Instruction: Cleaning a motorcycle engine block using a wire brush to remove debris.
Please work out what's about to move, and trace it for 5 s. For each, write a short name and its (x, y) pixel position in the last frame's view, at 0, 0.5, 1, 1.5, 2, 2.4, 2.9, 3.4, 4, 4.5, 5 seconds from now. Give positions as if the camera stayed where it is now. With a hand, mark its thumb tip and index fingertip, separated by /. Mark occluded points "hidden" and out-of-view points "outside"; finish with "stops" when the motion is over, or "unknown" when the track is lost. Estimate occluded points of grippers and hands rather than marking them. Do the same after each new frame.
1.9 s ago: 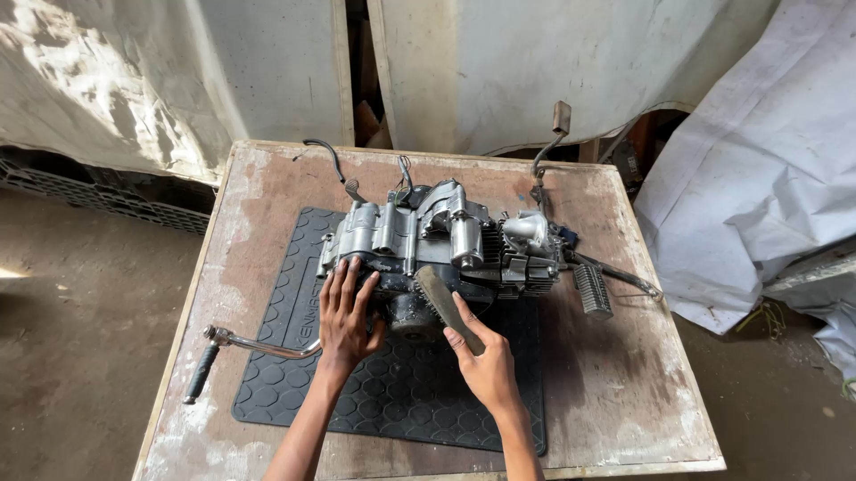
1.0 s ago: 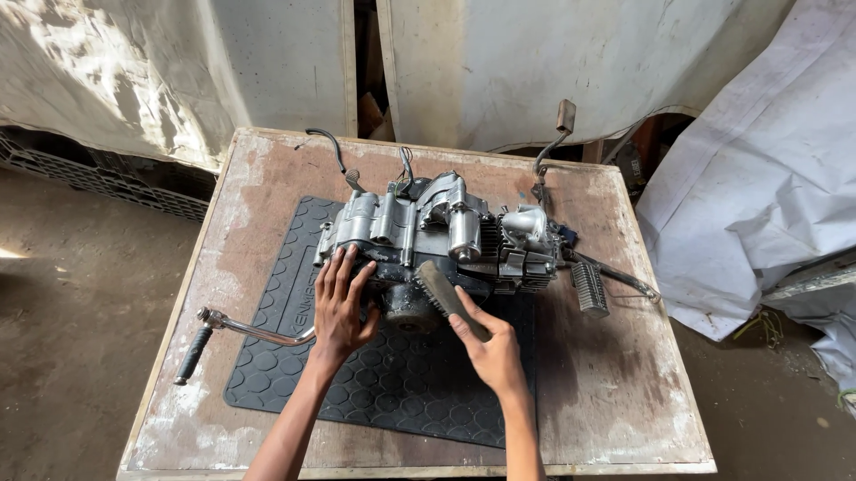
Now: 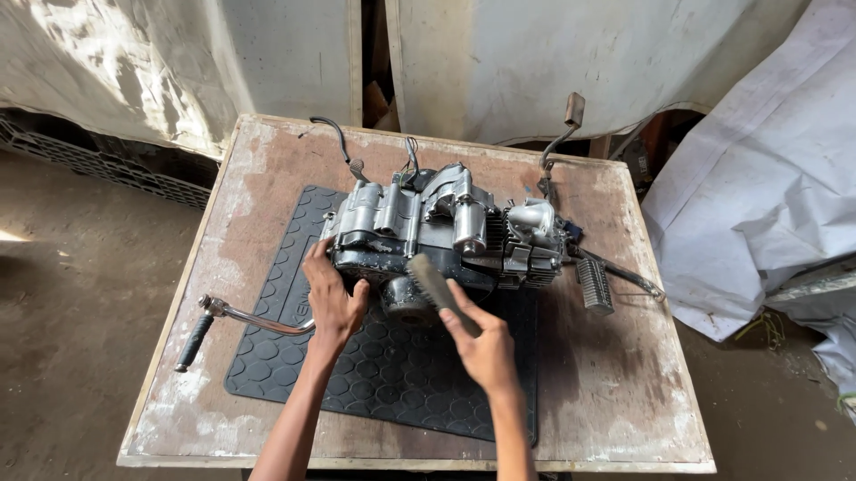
left hand: (370, 275)/(332, 235) (345, 275)/(342, 247) (363, 256)/(343, 245) (356, 248)/(341, 240) (354, 247)/(345, 235) stops
right hand: (441, 315)/(445, 282) (443, 310)/(448, 277) (443, 312)/(443, 281) (425, 312)/(425, 280) (416, 307)/(422, 284) (420, 307)/(426, 284) (420, 302)/(428, 278) (425, 306)/(432, 282) (445, 305)/(453, 282) (428, 317)/(438, 292) (426, 312)/(435, 288)

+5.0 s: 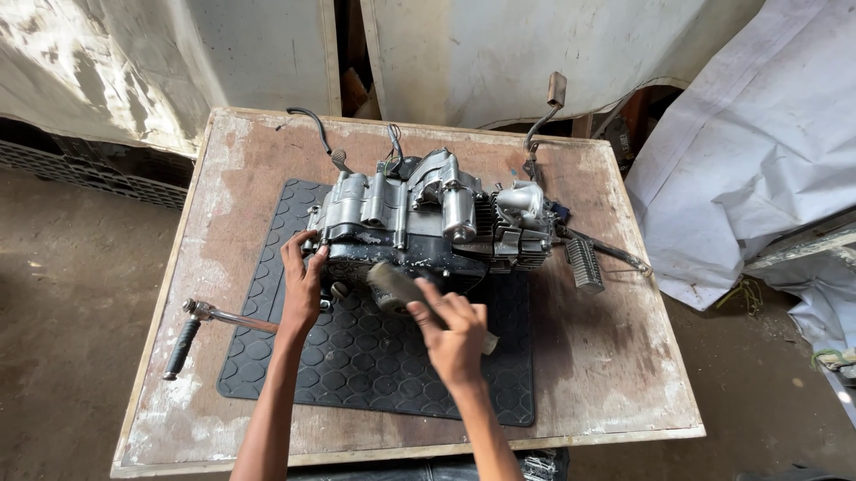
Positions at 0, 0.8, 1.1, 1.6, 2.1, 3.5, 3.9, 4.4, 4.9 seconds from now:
wooden-handled wire brush: (420, 299) (422, 293) (446, 283) (446, 283) (426, 296) (458, 306) (450, 293) (437, 281) (438, 287)
right hand: (410, 306)/(417, 281) (412, 296)/(421, 273) (439, 285)/(447, 265) (439, 285)/(447, 263) (423, 299)/(425, 278) (452, 311)/(461, 285) (445, 301)/(450, 274) (432, 289)/(438, 264) (437, 298)/(442, 274)

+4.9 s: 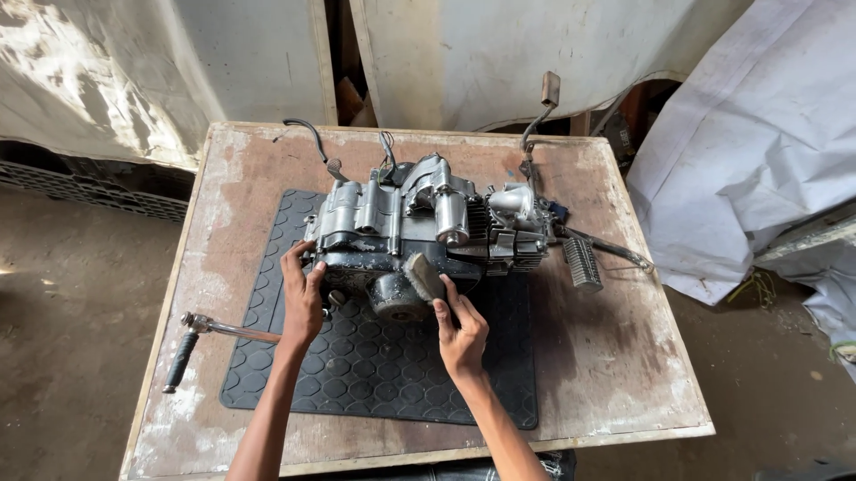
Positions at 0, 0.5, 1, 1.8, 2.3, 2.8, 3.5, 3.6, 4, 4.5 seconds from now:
wooden-handled wire brush: (435, 290) (441, 294) (435, 285) (451, 319) (450, 318) (454, 320) (454, 319) (444, 309) (449, 315) (451, 324)
right hand: (434, 301)/(438, 277) (439, 303)/(445, 283) (437, 298)/(448, 284) (454, 325)/(452, 314) (458, 324)/(453, 311) (461, 327)/(461, 314) (462, 322)/(457, 311) (455, 311)/(449, 302) (460, 316)/(452, 309) (458, 330)/(451, 314)

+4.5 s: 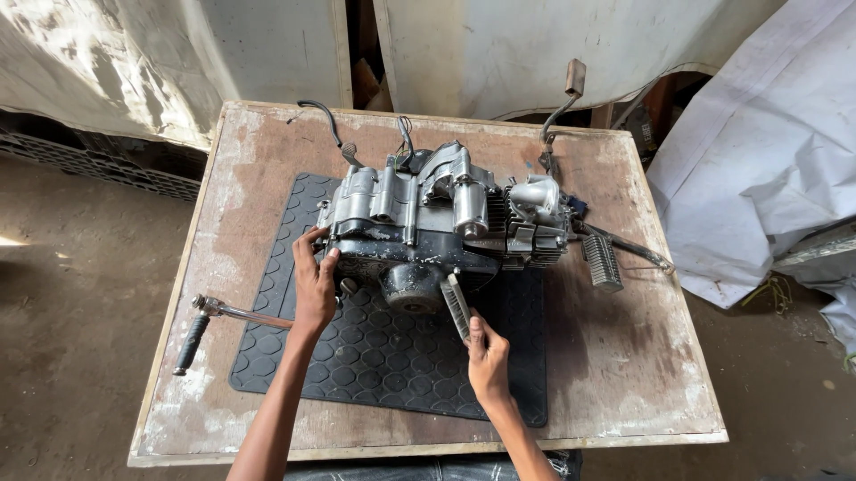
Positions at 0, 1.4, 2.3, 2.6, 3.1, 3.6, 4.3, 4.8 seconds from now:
wooden-handled wire brush: (463, 318) (421, 303) (452, 282) (452, 278) (440, 274) (446, 280) (440, 289) (432, 275)
left hand: (332, 251)/(326, 231) (332, 249)/(324, 233) (331, 246)/(323, 234) (328, 241)/(322, 227) (329, 235)/(324, 224) (337, 241)/(326, 228) (331, 259)/(323, 247) (329, 252)/(323, 249)
right hand: (470, 325)/(463, 308) (408, 310)/(417, 278) (445, 290)/(454, 264) (446, 286)/(454, 260) (429, 275)/(435, 248) (437, 284)/(447, 258) (433, 296)/(434, 267) (428, 290)/(434, 253)

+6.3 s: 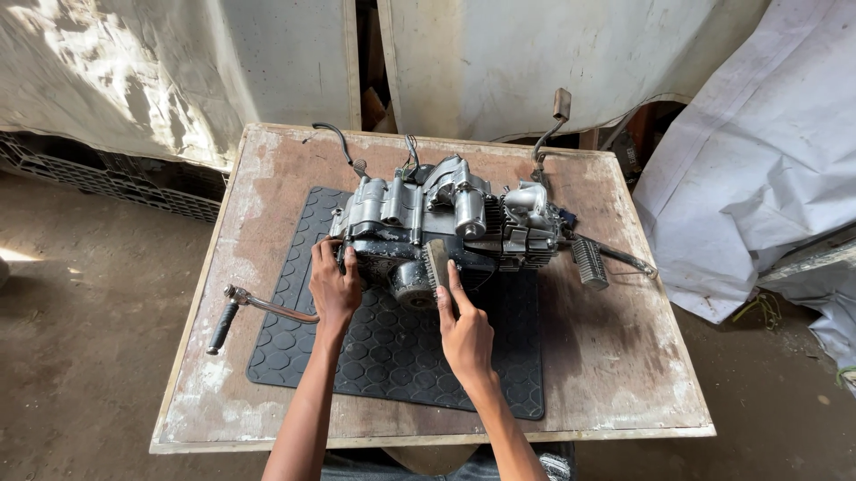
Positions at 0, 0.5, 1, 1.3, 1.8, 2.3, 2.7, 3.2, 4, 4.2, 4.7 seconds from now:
wooden-handled wire brush: (443, 281) (443, 282) (444, 280) (444, 280) (446, 279) (444, 279) (443, 285) (439, 284) (433, 259) (441, 286) (443, 278)
right hand: (439, 293)/(446, 261) (439, 293)/(447, 263) (441, 293)/(449, 263) (442, 293)/(450, 263) (443, 293)/(451, 263) (442, 295)/(450, 265) (438, 300)/(448, 268) (434, 300)/(441, 268) (431, 277)/(435, 243) (438, 303)/(444, 268) (441, 295)/(444, 262)

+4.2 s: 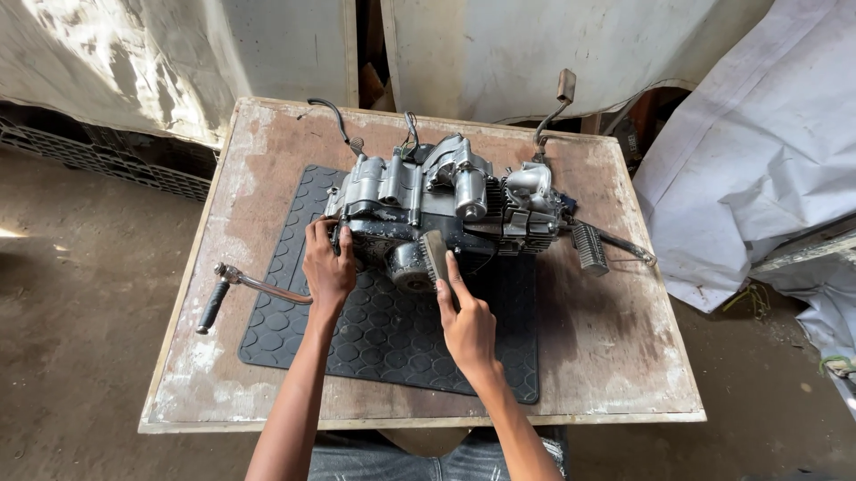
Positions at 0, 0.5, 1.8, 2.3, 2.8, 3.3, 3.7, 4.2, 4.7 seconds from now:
wooden-handled wire brush: (441, 270) (444, 262) (442, 251) (444, 236) (447, 235) (442, 236) (446, 231) (443, 233) (451, 242)
left hand: (345, 225)/(338, 226) (350, 224)/(342, 224) (345, 230)/(339, 234) (328, 237)/(333, 234) (332, 238)/(334, 240) (331, 234)/(335, 241) (338, 224)/(335, 238) (354, 226)/(337, 234) (346, 226)/(339, 232)
right hand: (438, 286)/(445, 252) (442, 278)/(445, 245) (440, 270)/(446, 236) (440, 252)/(447, 217) (441, 252)/(445, 219) (434, 252)/(442, 220) (440, 247)/(451, 214) (437, 249)/(448, 216) (442, 258)/(451, 226)

